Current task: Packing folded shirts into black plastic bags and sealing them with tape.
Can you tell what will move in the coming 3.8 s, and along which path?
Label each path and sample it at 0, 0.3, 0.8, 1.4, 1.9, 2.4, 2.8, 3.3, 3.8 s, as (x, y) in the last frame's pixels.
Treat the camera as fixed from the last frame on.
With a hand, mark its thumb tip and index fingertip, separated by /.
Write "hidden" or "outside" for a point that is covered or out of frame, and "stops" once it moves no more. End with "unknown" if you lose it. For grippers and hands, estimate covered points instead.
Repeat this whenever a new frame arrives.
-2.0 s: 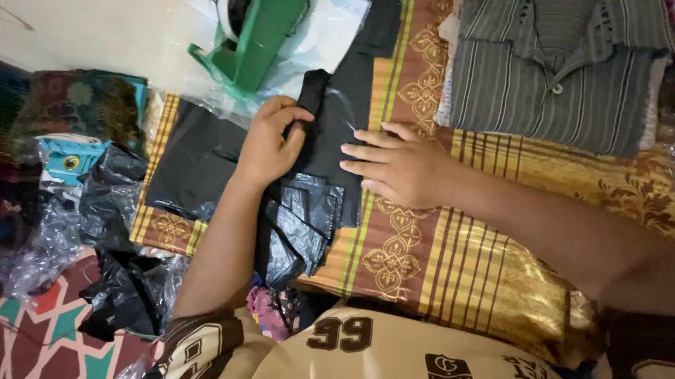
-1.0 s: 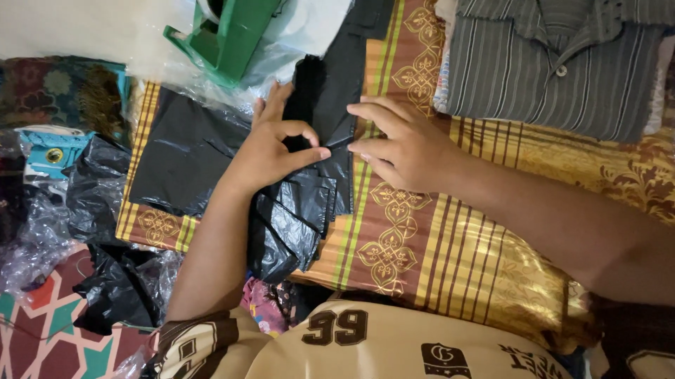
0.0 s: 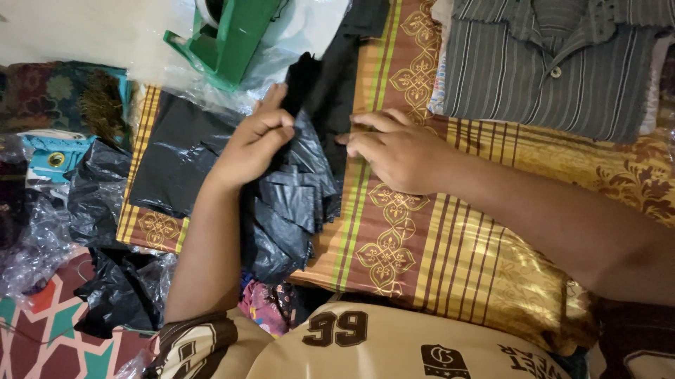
large black plastic bag: (330, 109) (330, 109) (330, 109) (325, 121) (321, 130) (318, 139) (320, 137) (325, 139) (326, 134)
bunch of small black plastic bags: (290, 200) (274, 189) (290, 210) (291, 221) stops
left hand: (291, 134)/(295, 135) (279, 131)/(285, 129) (309, 145)/(307, 142) (311, 136)/(320, 112) (303, 124)/(303, 99) (299, 123)/(304, 105) (291, 127)/(302, 126) (304, 126)/(296, 131) (301, 125)/(306, 113)
right hand: (373, 152)/(352, 154) (370, 147)/(337, 132) (344, 181)/(326, 178) (339, 185)/(343, 177) (346, 178)/(350, 179) (344, 179)/(350, 173) (360, 159)/(351, 163) (366, 160)/(368, 157) (386, 162)/(394, 162)

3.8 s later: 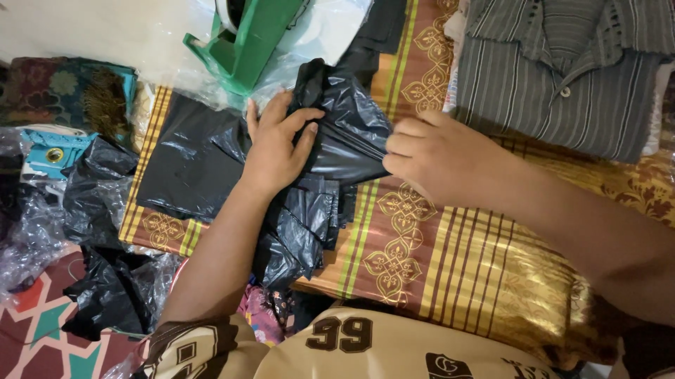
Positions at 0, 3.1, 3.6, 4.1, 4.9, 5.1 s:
large black plastic bag: (346, 135) hidden hidden (665, 122) (541, 188) (548, 158)
left hand: (314, 127)/(320, 116) (310, 122)/(310, 89) (340, 131)/(336, 100) (424, 222)/(432, 171) (555, 45)/(563, 13) outside

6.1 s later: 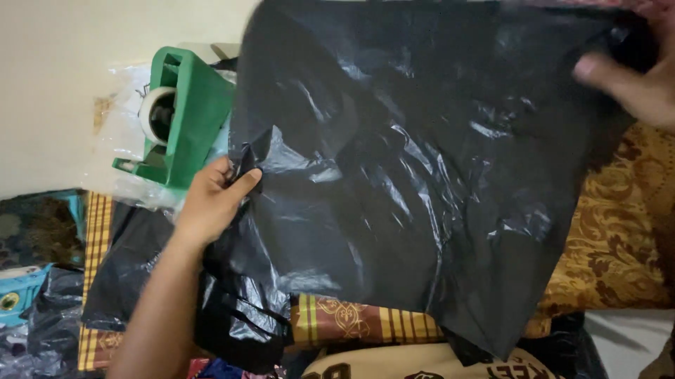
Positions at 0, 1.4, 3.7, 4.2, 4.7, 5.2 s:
large black plastic bag: (411, 168) (409, 170) (408, 162) (402, 157) stops
left hand: (252, 177)/(255, 174) (240, 183)/(234, 163) (232, 177)/(228, 176) (226, 174)/(227, 172) stops
right hand: (594, 63)/(628, 1) (572, 137)/(587, 147) (619, 110)/(627, 65) (628, 63)/(630, 65) (606, 150)/(593, 121) (629, 133)/(624, 125)

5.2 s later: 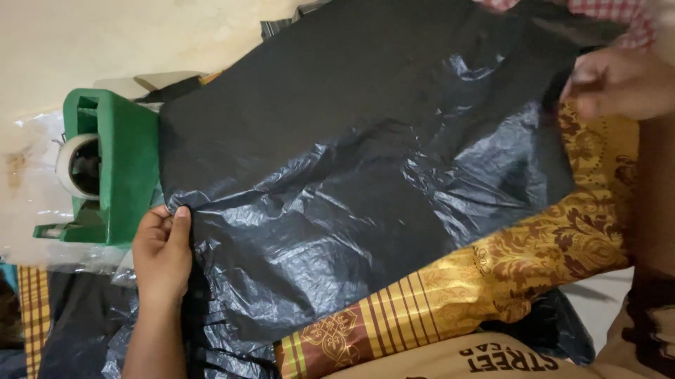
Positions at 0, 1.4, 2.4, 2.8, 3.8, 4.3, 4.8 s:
large black plastic bag: (364, 168) (378, 168) (383, 157) (384, 156) (374, 158) (357, 162) (324, 163)
red plaid shirt in clear wrap: (601, 13) (601, 13) (573, 7) (560, 20) (573, 31) (514, 66) (445, 108)
left hand: (181, 214)/(182, 211) (242, 229)/(218, 193) (267, 261)/(248, 198) (268, 258)/(251, 198) (273, 272)/(243, 227) (251, 253)/(237, 201) (277, 205)/(268, 159)

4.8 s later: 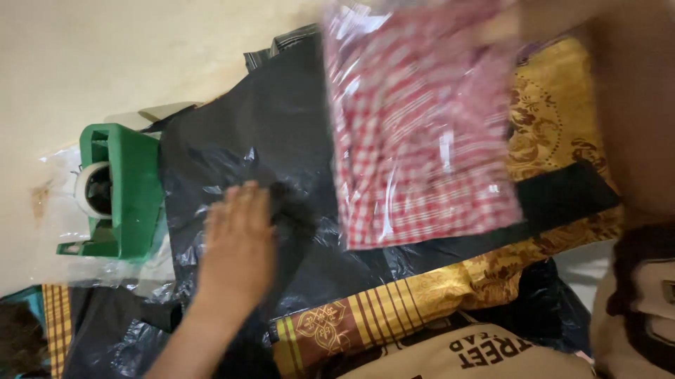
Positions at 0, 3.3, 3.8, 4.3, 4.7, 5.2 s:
large black plastic bag: (311, 189) (348, 148) (348, 151) (347, 164) (344, 172) (356, 173)
red plaid shirt in clear wrap: (422, 126) hidden hidden (567, 99) (573, 136) (574, 146)
left hand: (269, 234)/(257, 191) (492, 98)/(484, 107) (441, 105)/(438, 114) (447, 129)/(448, 130) (482, 153)/(477, 149) (465, 106)/(458, 78)

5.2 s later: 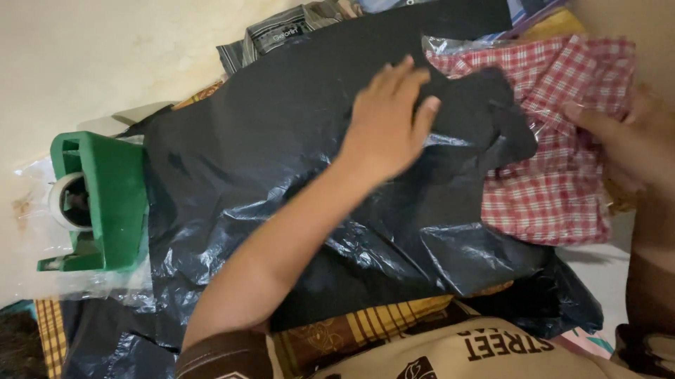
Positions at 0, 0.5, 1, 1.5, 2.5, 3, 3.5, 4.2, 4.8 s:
large black plastic bag: (332, 179) (346, 178) (333, 179) (335, 176) (326, 190) (321, 189) (315, 192) (325, 185) (322, 200)
red plaid shirt in clear wrap: (543, 137) (540, 150) (516, 156) (490, 177) (506, 195) hidden hidden hidden hidden
left hand: (432, 105)/(424, 77) (412, 80)/(396, 38) (507, 281)/(520, 230) (545, 269)/(557, 227) (449, 294)/(421, 195) (451, 282)/(420, 188) (446, 276)/(400, 174) (463, 285)/(444, 201) (380, 324)/(365, 240)
right hand: (576, 109)/(578, 96) (569, 118)/(571, 73) (529, 136)/(518, 103) (497, 143)/(485, 100) (520, 171)/(504, 130) (531, 181)/(525, 194) (583, 164)/(576, 129) (465, 145)/(476, 142) (429, 178)/(448, 187)

